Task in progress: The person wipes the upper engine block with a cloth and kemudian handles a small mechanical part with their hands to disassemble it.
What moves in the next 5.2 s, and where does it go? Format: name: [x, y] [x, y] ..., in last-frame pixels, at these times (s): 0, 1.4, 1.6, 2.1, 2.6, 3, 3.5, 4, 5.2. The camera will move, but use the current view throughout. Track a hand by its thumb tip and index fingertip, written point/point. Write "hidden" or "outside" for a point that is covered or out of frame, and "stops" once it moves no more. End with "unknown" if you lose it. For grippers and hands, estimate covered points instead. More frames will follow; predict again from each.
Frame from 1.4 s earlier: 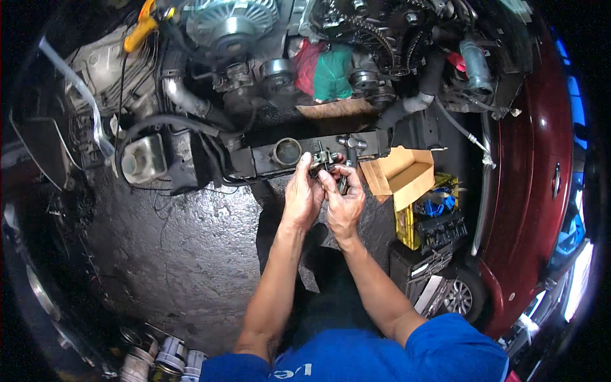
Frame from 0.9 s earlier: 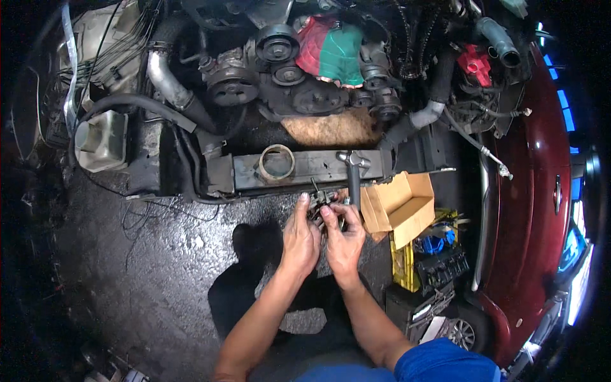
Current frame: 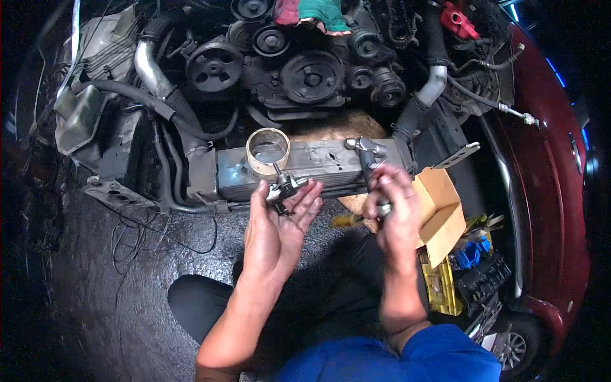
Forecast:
metal chain tensioner with bolts: [284, 189] [285, 165] [281, 164] [285, 161] [285, 156] [282, 155] [278, 169] [309, 202] [330, 225]
yellow-handled ratchet wrench with socket: [365, 216] [329, 141] stops
left hand: [262, 180]/[301, 180] [263, 157]/[295, 156] [259, 155]/[295, 157] [263, 152]/[294, 155] [261, 149]/[292, 154] [259, 147]/[291, 152] [258, 160]/[289, 158] [287, 192]/[328, 193] [312, 210]/[341, 216]
right hand: [387, 173]/[373, 169] [320, 182]/[315, 168] [335, 104]/[333, 79] outside outside outside [379, 100]/[382, 77] [368, 195]/[368, 180] [333, 237]/[343, 219]

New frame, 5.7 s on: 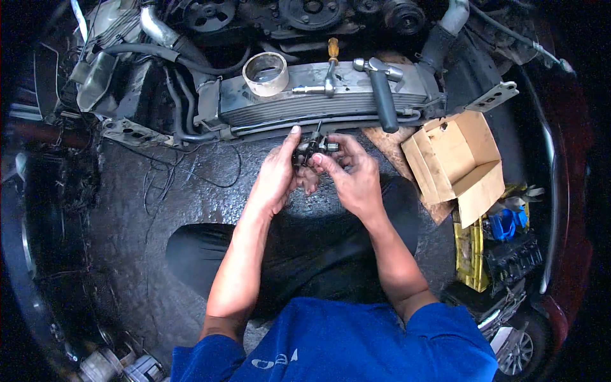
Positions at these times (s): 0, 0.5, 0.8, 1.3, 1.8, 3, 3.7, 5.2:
metal chain tensioner with bolts: [314, 148] [325, 143] [323, 144] [308, 151] [303, 148] [314, 150] [323, 151] [330, 156]
left hand: [293, 127]/[316, 153] [313, 167]/[306, 145] [312, 159]/[307, 142] [292, 147]/[310, 147] [279, 144]/[303, 142] [298, 145]/[314, 142] [311, 145]/[317, 145] [320, 146]/[320, 160]
right hand: [316, 157]/[326, 141] [326, 152]/[334, 137] [323, 157]/[335, 140] [311, 169]/[321, 152] [315, 166]/[327, 143] [322, 165]/[323, 144] [340, 159]/[329, 141] [356, 146]/[333, 152]

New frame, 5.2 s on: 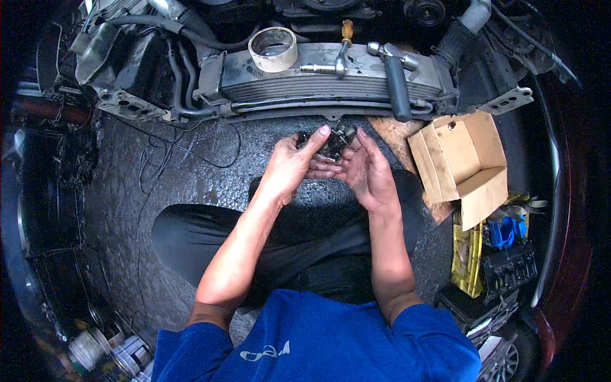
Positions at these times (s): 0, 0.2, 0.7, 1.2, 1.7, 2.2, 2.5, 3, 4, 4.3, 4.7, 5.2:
metal chain tensioner with bolts: [336, 140] [336, 139] [337, 137] [340, 141] [345, 152] [345, 155] [346, 154] [341, 154] [330, 146] [337, 140] [342, 144] [348, 143]
left hand: [326, 128]/[324, 144] [325, 128]/[323, 143] [327, 130]/[333, 137] [337, 141]/[332, 117] [342, 157]/[335, 114] [340, 162]/[340, 123] [340, 164]/[340, 122] [329, 163]/[330, 120] [316, 152]/[332, 133] [318, 133]/[337, 139] [327, 128]/[341, 139] [342, 137]/[338, 135]
right hand: [365, 132]/[339, 137] [363, 130]/[337, 136] [360, 135]/[334, 131] [360, 149]/[347, 119] [356, 172]/[341, 128] [350, 183]/[343, 130] [349, 185]/[344, 132] [331, 187]/[340, 131] [310, 170]/[336, 132] [355, 137]/[337, 138] [363, 137]/[342, 146] [370, 137]/[337, 142]

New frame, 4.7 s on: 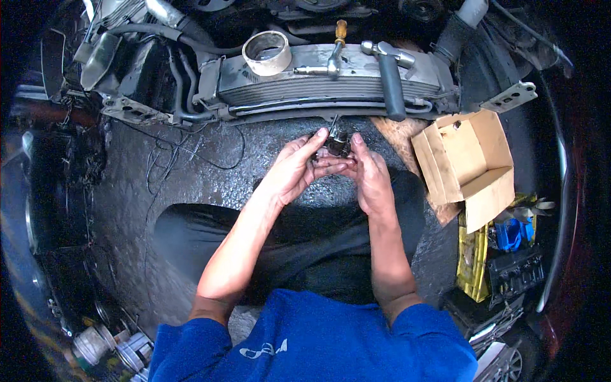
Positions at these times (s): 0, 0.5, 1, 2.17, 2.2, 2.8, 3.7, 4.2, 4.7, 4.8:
metal chain tensioner with bolts: [336, 145] [342, 144] [345, 141] [354, 125] [353, 125] [352, 122] [356, 128] [356, 131] [353, 126] [352, 126]
left hand: [320, 129]/[336, 140] [334, 138]/[333, 136] [334, 149]/[319, 147] [339, 134]/[326, 132] [340, 133]/[326, 132] [339, 130]/[326, 127] [338, 136]/[325, 128] [335, 139]/[332, 124] [337, 139]/[328, 132] [334, 140]/[325, 133]
right hand: [357, 137]/[338, 147] [364, 137]/[332, 144] [361, 141]/[335, 142] [379, 117]/[346, 123] [379, 117]/[346, 123] [376, 114]/[343, 119] [378, 122]/[347, 126] [380, 130]/[347, 122] [377, 121]/[343, 120] [378, 118]/[341, 120]

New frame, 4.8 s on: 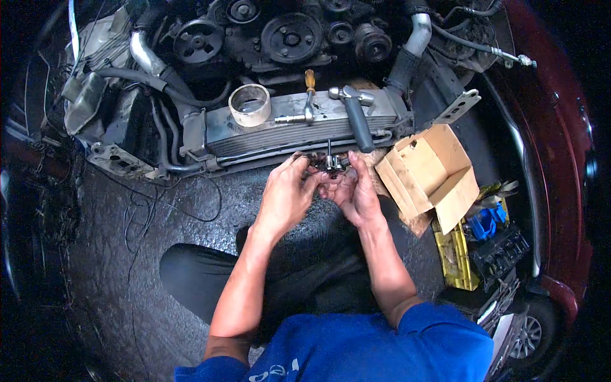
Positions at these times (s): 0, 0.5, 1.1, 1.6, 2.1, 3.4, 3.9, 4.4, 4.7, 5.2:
metal chain tensioner with bolts: [332, 163] [334, 160] [331, 161] [327, 161] [328, 161] [340, 178] stops
left hand: [320, 177]/[311, 172] [315, 165]/[315, 157] [319, 168]/[316, 159] [313, 158]/[315, 152] [313, 160]/[317, 154] [325, 187]/[326, 161] [321, 192]/[322, 171] stops
right hand: [353, 152]/[321, 160] [358, 147]/[323, 162] [354, 150]/[324, 164] [353, 153]/[325, 164] [355, 160]/[330, 167] [342, 201]/[339, 160] [338, 201]/[337, 164] [338, 212]/[342, 160] [339, 214]/[341, 161] [337, 208]/[341, 161]

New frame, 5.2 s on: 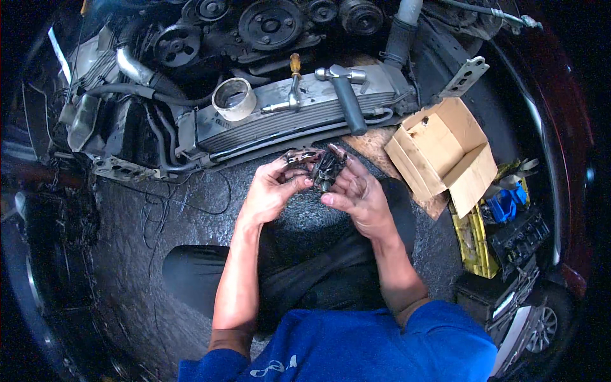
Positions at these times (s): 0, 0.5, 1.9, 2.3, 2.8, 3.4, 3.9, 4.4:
metal chain tensioner with bolts: [327, 169] [327, 167] [317, 163] [326, 157] [316, 153] [253, 132] [171, 111] [176, 106]
left hand: [311, 182]/[313, 156] [313, 184]/[314, 162] [305, 161]/[313, 159] [321, 172]/[316, 152] [317, 171]/[305, 147] [269, 158]/[250, 138] [188, 120]/[175, 116] [188, 116]/[178, 110]
right hand: [323, 199]/[330, 147] [328, 188]/[337, 140] [337, 169]/[333, 165] [340, 158]/[333, 153] [331, 152]/[327, 148] [324, 142]/[318, 137] [306, 100]/[309, 92] outside

